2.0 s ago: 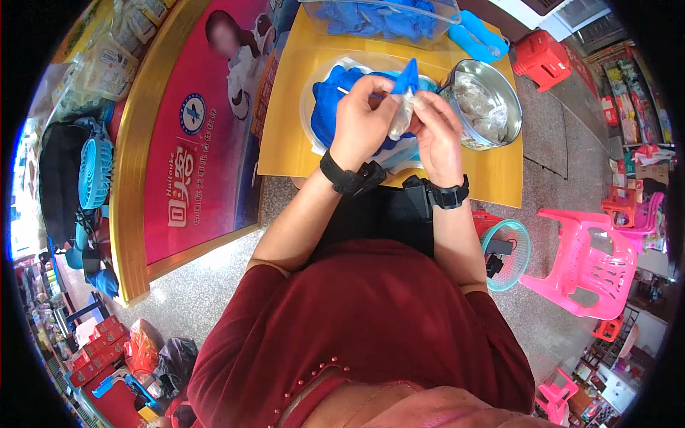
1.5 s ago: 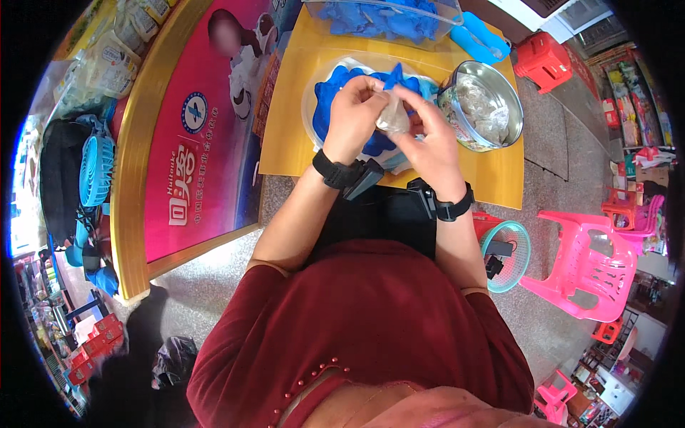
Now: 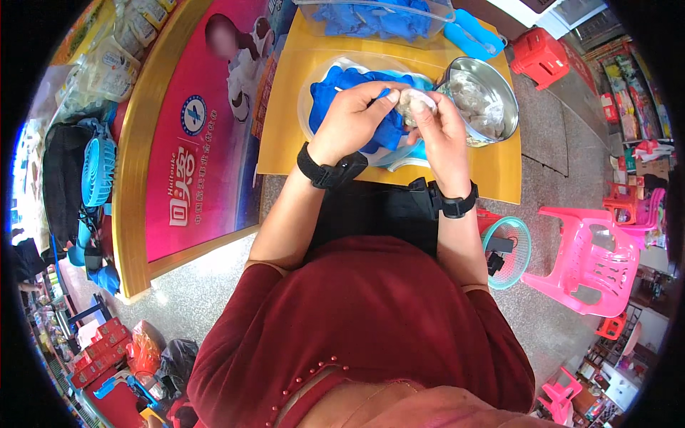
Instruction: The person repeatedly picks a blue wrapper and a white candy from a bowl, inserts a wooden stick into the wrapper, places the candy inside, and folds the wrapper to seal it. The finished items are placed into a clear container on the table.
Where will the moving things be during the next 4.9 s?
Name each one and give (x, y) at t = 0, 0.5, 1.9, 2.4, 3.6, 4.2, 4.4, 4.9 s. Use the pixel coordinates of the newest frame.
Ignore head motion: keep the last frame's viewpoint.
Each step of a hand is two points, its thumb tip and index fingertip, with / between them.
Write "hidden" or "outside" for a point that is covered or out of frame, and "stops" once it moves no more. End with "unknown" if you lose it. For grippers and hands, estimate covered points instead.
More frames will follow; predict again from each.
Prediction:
blue fabric wrapper: (392, 98) (393, 101) (394, 101) (391, 98) (428, 113) (425, 123) (408, 137) (391, 110)
white candy packet: (413, 105) (405, 124) (404, 132) (401, 127) (445, 120) (447, 119) (437, 126) (413, 118)
left hand: (396, 96)/(405, 90) (400, 96)/(404, 98) (409, 101)/(419, 102) (407, 94)/(420, 94) (419, 123)/(423, 106) (420, 121)/(424, 100) (420, 110)/(416, 89) (409, 97)/(406, 101)
right hand: (413, 103)/(412, 98) (407, 116)/(400, 121) (405, 118)/(404, 112) (401, 121)/(397, 106) (432, 113)/(442, 104) (428, 117)/(441, 105) (419, 133)/(430, 110) (402, 124)/(403, 109)

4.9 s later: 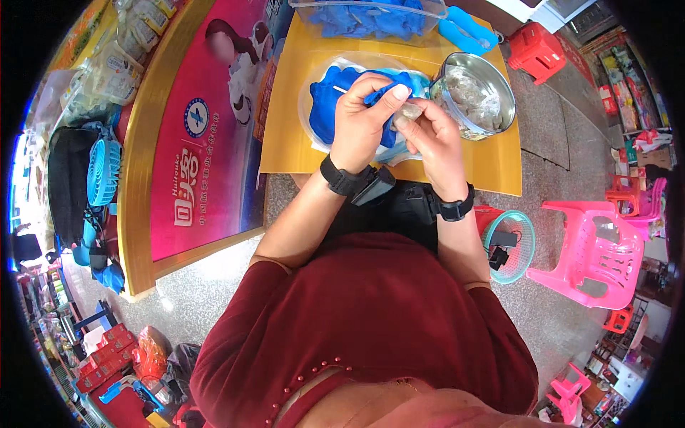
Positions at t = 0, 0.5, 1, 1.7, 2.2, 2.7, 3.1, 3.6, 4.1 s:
blue fabric wrapper: (387, 105) (385, 116) (387, 103) (405, 106) (411, 95) (415, 93) (407, 103) (410, 105) (415, 109)
white candy packet: (409, 112) (401, 106) (412, 114) (420, 108) (422, 106) (420, 111) (414, 112) (416, 115) (433, 108)
left hand: (404, 92)/(402, 96) (380, 79)/(393, 83) (382, 77)/(400, 83) (402, 100)/(400, 100) (410, 107)/(401, 92) (405, 104)/(401, 95) (402, 99)/(401, 90) (406, 102)/(408, 93) (424, 121)/(427, 94)
right hand: (399, 118)/(399, 104) (405, 111)/(408, 89) (400, 119)/(406, 104) (414, 111)/(424, 98) (422, 105)/(419, 103) (423, 103)/(422, 103) (412, 110)/(414, 107) (410, 117)/(416, 105) (435, 104)/(429, 95)

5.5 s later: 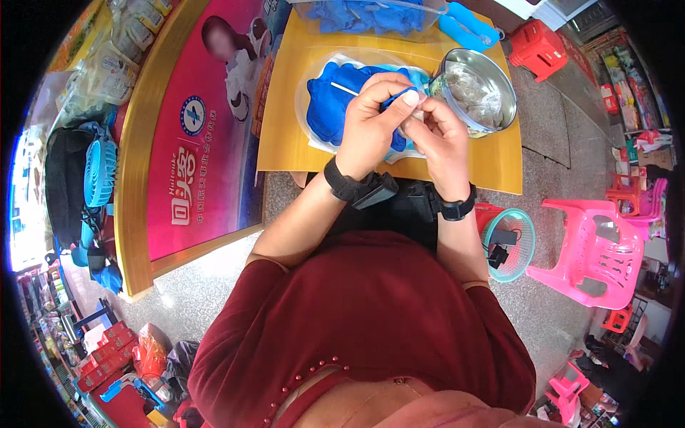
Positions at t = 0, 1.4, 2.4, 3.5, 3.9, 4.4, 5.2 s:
blue fabric wrapper: (397, 107) (416, 92) (409, 95) (396, 114) (389, 103) (393, 118) (374, 100)
white candy packet: (418, 112) (431, 101) (421, 105) (408, 126) (396, 128) (406, 121) (387, 106)
left hand: (415, 101)/(416, 98) (419, 108)/(416, 81) (402, 98)/(401, 79) (410, 95)/(416, 92) (404, 92)/(411, 94) (399, 89)/(416, 89) (368, 73)/(384, 70)
right hand: (405, 120)/(406, 105) (430, 101)/(422, 97) (417, 109)/(418, 96) (408, 121)/(417, 112) (400, 116)/(401, 117) (407, 112)/(407, 110) (382, 129)/(392, 94)

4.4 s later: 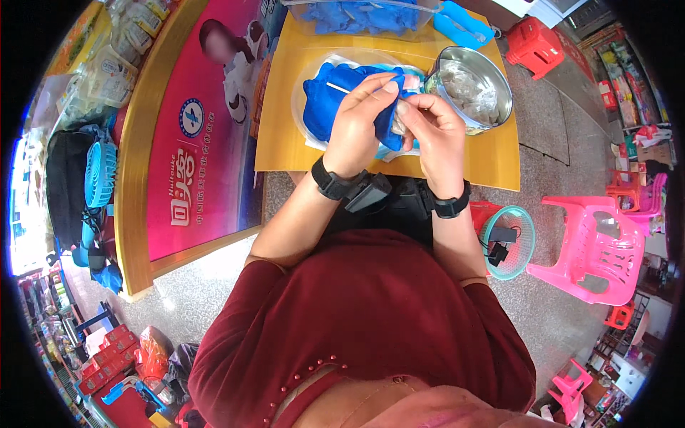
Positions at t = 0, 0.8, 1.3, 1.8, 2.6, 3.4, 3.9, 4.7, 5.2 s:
blue fabric wrapper: (387, 116) (368, 98) (372, 103) (396, 99) (418, 116) (384, 118) (413, 90) (405, 85) (404, 85)
white candy packet: (400, 118) (381, 104) (382, 103) (408, 94) (429, 103) (398, 112) (424, 97) (415, 99) hidden
left hand: (392, 86)/(409, 87) (361, 71)/(377, 68) (363, 70)/(376, 68) (389, 83)/(392, 74) (420, 130)/(419, 102) (397, 94)/(399, 87) (410, 102)/(403, 79) (394, 89)/(394, 74) (397, 82)/(412, 84)
right hand: (401, 109)/(401, 108) (377, 126)/(385, 92) (383, 126)/(395, 94) (410, 121)/(417, 92) (450, 107)/(455, 99) (395, 121)/(396, 104) (428, 99)/(427, 105) (407, 111)/(413, 102) (407, 110)/(412, 102)

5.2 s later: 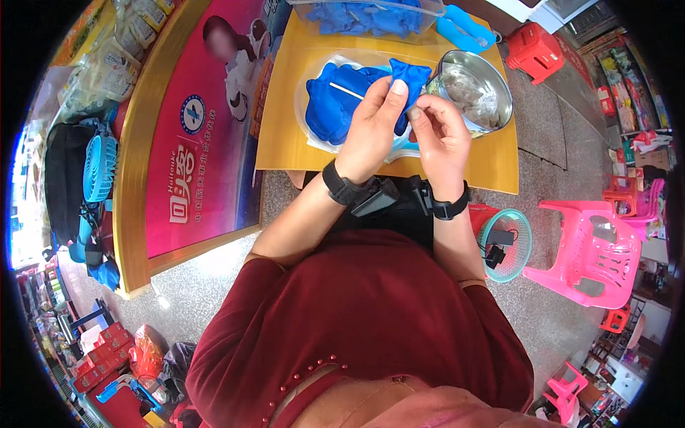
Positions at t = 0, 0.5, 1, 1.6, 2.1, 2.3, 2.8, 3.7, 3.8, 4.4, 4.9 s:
blue fabric wrapper: (408, 88) (402, 88) (390, 106) (384, 104) (373, 104) (387, 91) (386, 95) (391, 85) (389, 81) (414, 96) (428, 114)
left hand: (401, 85)/(416, 87) (389, 87)/(413, 87) (386, 80)/(392, 82) (386, 80)/(393, 76) (364, 72)/(382, 78) (374, 67)/(393, 69) (375, 72)/(397, 78) (380, 75)/(385, 64) (388, 81)/(379, 63) (418, 111)/(416, 101) (425, 112)/(431, 114)
right hand: (410, 112)/(416, 104) (401, 118)/(406, 109) (395, 122)/(406, 119) (380, 131)/(387, 116) (373, 135)/(377, 112) (387, 121)/(393, 101) (386, 123)/(390, 110) (391, 123)/(399, 97) (383, 128)/(392, 92) (425, 111)/(429, 94) (445, 103)/(437, 99)

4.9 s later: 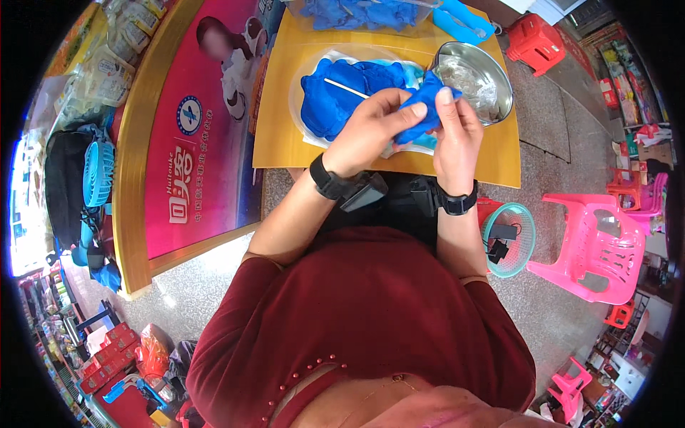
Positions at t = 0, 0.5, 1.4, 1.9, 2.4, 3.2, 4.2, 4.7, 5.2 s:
blue fabric wrapper: (424, 107) (407, 103) (396, 107) (396, 105) (406, 25) hidden hidden hidden hidden
wooden stick: (355, 92) (355, 92) (355, 92) (355, 92) (355, 92) (355, 92) (371, 97) (366, 93) (375, 73)
left hand: (420, 106)/(427, 107) (381, 69)/(418, 85) (391, 79)/(395, 90) (399, 89)/(401, 94) (337, 50)/(345, 49) (295, 45)/(306, 45) unknown
right hand: (442, 96)/(433, 92) (417, 121)/(431, 100) (402, 114)/(411, 112) (405, 116)/(416, 115) (413, 33)/(425, 34) outside (389, 105)/(393, 101) (394, 99)/(398, 97) (363, 113)/(353, 99)

